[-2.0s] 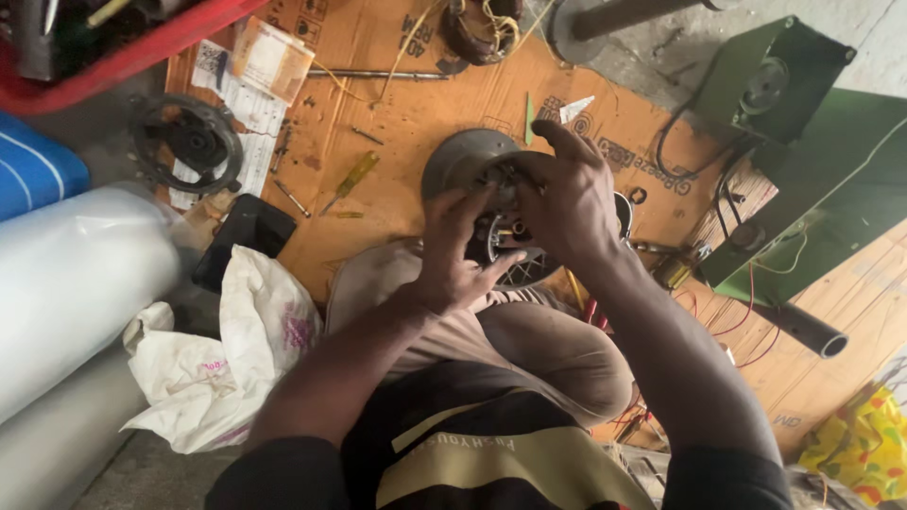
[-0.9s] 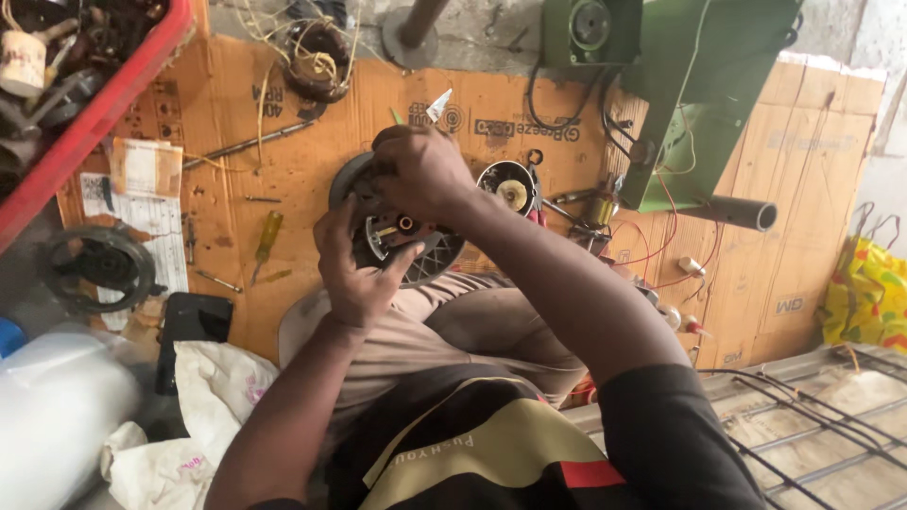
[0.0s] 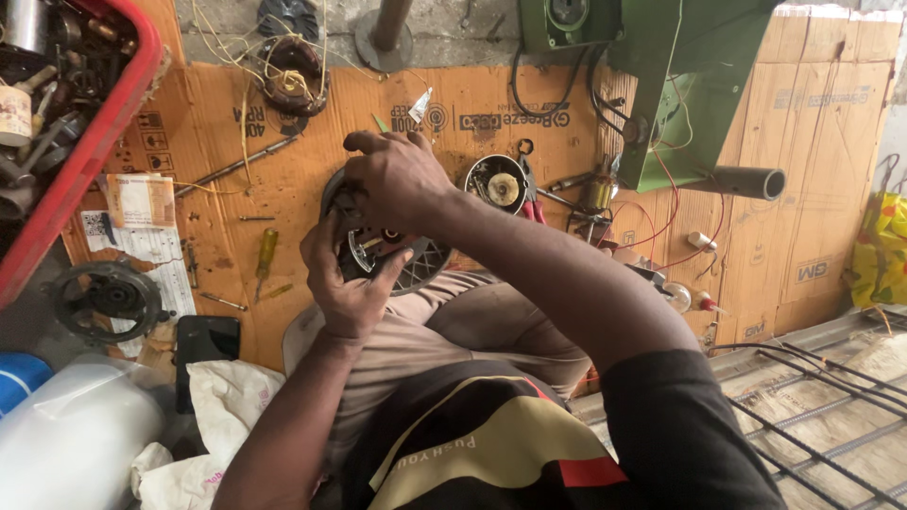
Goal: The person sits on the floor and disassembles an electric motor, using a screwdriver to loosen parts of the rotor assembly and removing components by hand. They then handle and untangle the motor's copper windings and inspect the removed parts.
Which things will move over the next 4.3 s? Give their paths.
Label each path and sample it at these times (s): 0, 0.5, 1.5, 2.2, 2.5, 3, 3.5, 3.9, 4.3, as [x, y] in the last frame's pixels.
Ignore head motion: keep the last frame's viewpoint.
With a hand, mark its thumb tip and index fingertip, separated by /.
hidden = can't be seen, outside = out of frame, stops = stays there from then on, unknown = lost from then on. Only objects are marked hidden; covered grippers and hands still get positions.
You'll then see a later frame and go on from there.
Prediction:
left hand: [406, 254]/[335, 214] [402, 252]/[336, 211] [414, 250]/[343, 207] [416, 248]/[342, 207] [418, 249]/[344, 205] [411, 243]/[348, 199] [411, 241]/[340, 198] [418, 240]/[344, 194] [398, 281]/[327, 210]
right hand: [366, 204]/[350, 181] [373, 215]/[350, 175] [401, 188]/[387, 177] [402, 223]/[385, 214] [392, 226]/[373, 213] [390, 226]/[388, 211] [396, 224]/[390, 211] [400, 214]/[395, 200] [598, 255]/[593, 247]

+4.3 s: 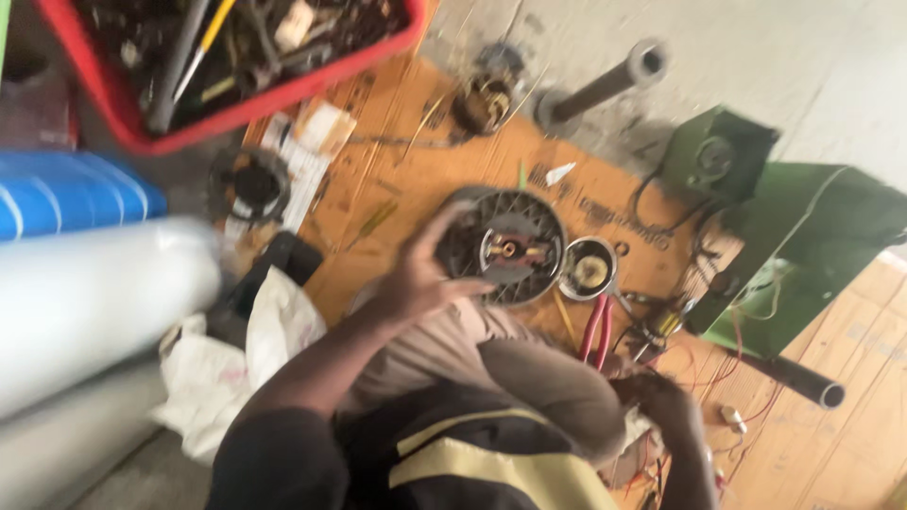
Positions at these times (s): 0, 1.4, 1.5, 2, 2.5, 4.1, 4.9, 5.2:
green-handled screwdriver with yellow shaft: [220, 14] [220, 14] [220, 14] [220, 14] [220, 14] [220, 14] outside [403, 42]
left hand: [487, 291]/[467, 206] [325, 119]/[345, 134] [329, 132]/[343, 151] [342, 212]/[342, 185] [333, 216]/[331, 202] [264, 2]/outside [315, 69]/[311, 46] [381, 264]/[391, 245]
right hand: [639, 374]/[637, 366] [599, 366]/[604, 371] [603, 372]/[607, 375] [595, 305]/[598, 294] [623, 392]/[584, 395] [564, 402]/[546, 403] [635, 407]/[622, 403] [666, 316]/[702, 232]

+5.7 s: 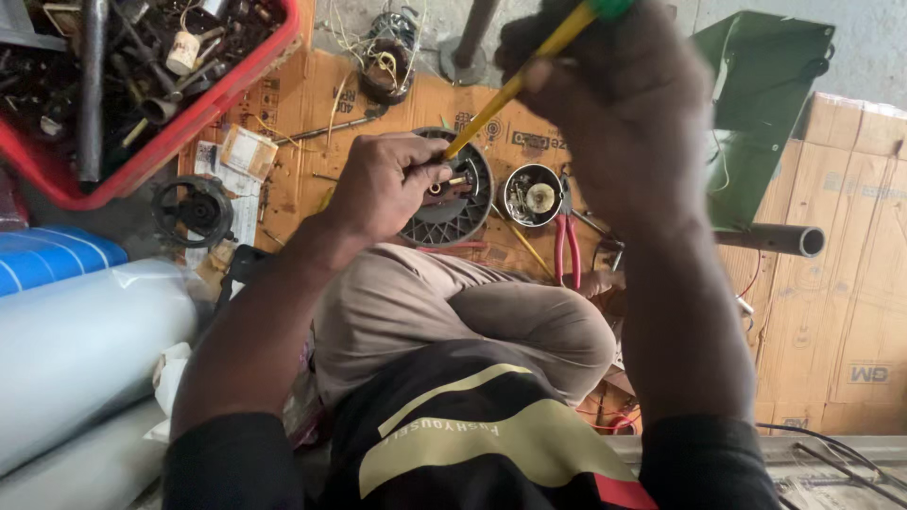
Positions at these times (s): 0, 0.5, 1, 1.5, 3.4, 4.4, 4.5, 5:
green-handled screwdriver with yellow shaft: [536, 62] [485, 86] [486, 86] [478, 95] [451, 98] [436, 99] [431, 111] [456, 116]
left hand: [444, 171]/[450, 147] [435, 173]/[439, 145] [433, 173]/[437, 147] [446, 162]/[428, 137] [442, 206]/[423, 170] [443, 207]/[428, 167] [442, 207]/[428, 167] [446, 204]/[431, 159]
right hand: [538, 68]/[552, 12] [459, 108]/[474, 88] [460, 108]/[472, 84] [430, 123]/[441, 85] outside/[499, 10] [481, 23]/[469, 18] [485, 34]/[474, 31] [528, 2]/[541, 19]

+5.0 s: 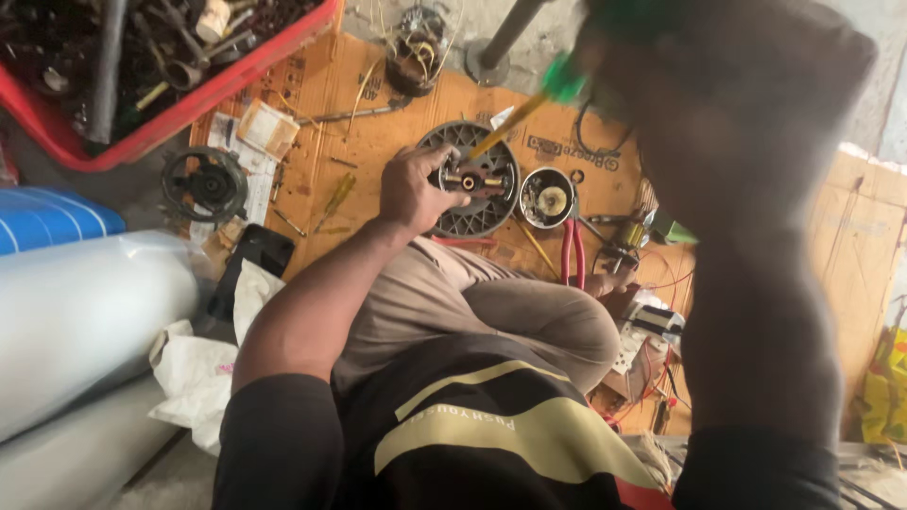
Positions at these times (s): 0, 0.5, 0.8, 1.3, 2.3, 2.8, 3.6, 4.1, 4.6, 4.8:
green-handled screwdriver with yellow shaft: [529, 109] [536, 102] [542, 97] [561, 91] [528, 119] [539, 106] [557, 82] [519, 99] [591, 109] [824, 111]
rotor assembly with brown plate and metal brackets: [468, 183] [466, 183] [465, 185] [463, 185] [462, 184] [460, 186] [461, 185] [451, 185] [438, 186] [432, 186]
left hand: [467, 200]/[457, 153] [462, 202]/[453, 158] [460, 204]/[452, 156] [457, 203]/[450, 164] [454, 202]/[446, 158] [454, 203]/[445, 160] [454, 204]/[447, 167] [444, 182]/[437, 165] [432, 177]/[429, 159] [415, 169]/[414, 162]

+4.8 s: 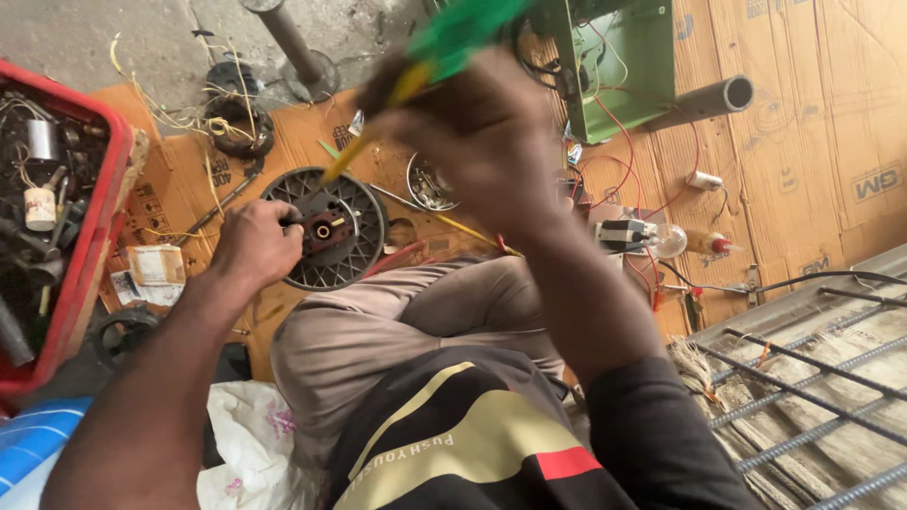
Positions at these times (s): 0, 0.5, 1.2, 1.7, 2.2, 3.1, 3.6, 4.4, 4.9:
green-handled screwdriver with yellow shaft: [404, 88] [689, 91] [609, 120] [496, 161] [505, 172] stops
left hand: [297, 227]/[296, 218] [310, 197]/[298, 193] [297, 215]/[267, 191] [242, 281]/[199, 260] [187, 353]/[213, 321] [228, 313]/[254, 278] [225, 315]/[261, 286] [317, 280]/[244, 267] [283, 288]/[236, 271]
right hand: [386, 125]/[389, 84] [703, 88]/[740, 61] [608, 141]/[597, 131] [496, 179]/[495, 168] [427, 248]/[420, 210] [423, 228]/[427, 185] [500, 172]/[501, 159] [476, 190]/[470, 167] [445, 195]/[447, 187]

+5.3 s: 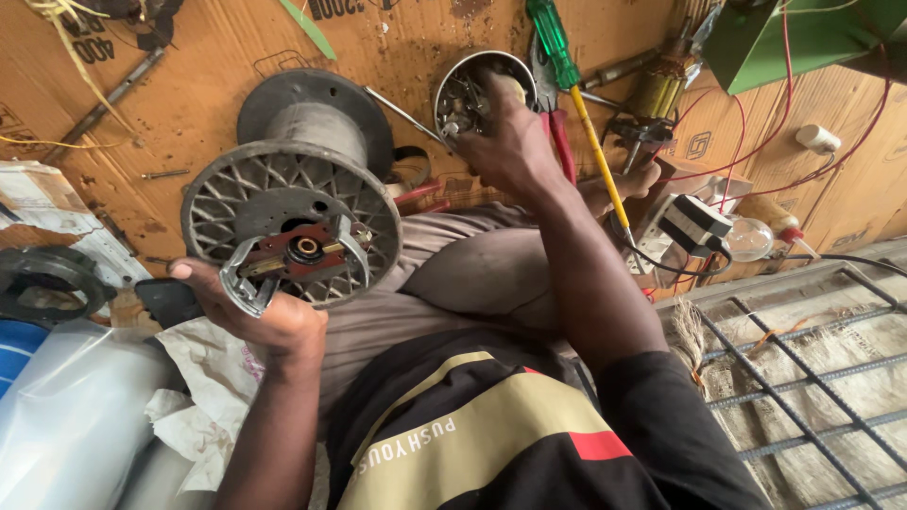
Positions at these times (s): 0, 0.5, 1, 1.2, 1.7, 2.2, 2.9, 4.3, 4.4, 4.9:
left hand: [238, 268]/[173, 257] [203, 276]/[184, 240] [217, 278]/[190, 241] [180, 271]/[233, 240] [192, 258]/[235, 221] [199, 240]/[253, 209] [204, 236]/[257, 197] [204, 243]/[265, 205] [207, 246]/[269, 212] [237, 244]/[264, 211]
right hand: [468, 141]/[485, 72] [460, 143]/[457, 80] [481, 135]/[472, 113] [466, 95]/[464, 83] [449, 63]/[463, 72] [441, 61]/[455, 68] [455, 74]/[462, 79] [448, 74]/[461, 71] [451, 65]/[459, 65] [448, 66]/[460, 76]

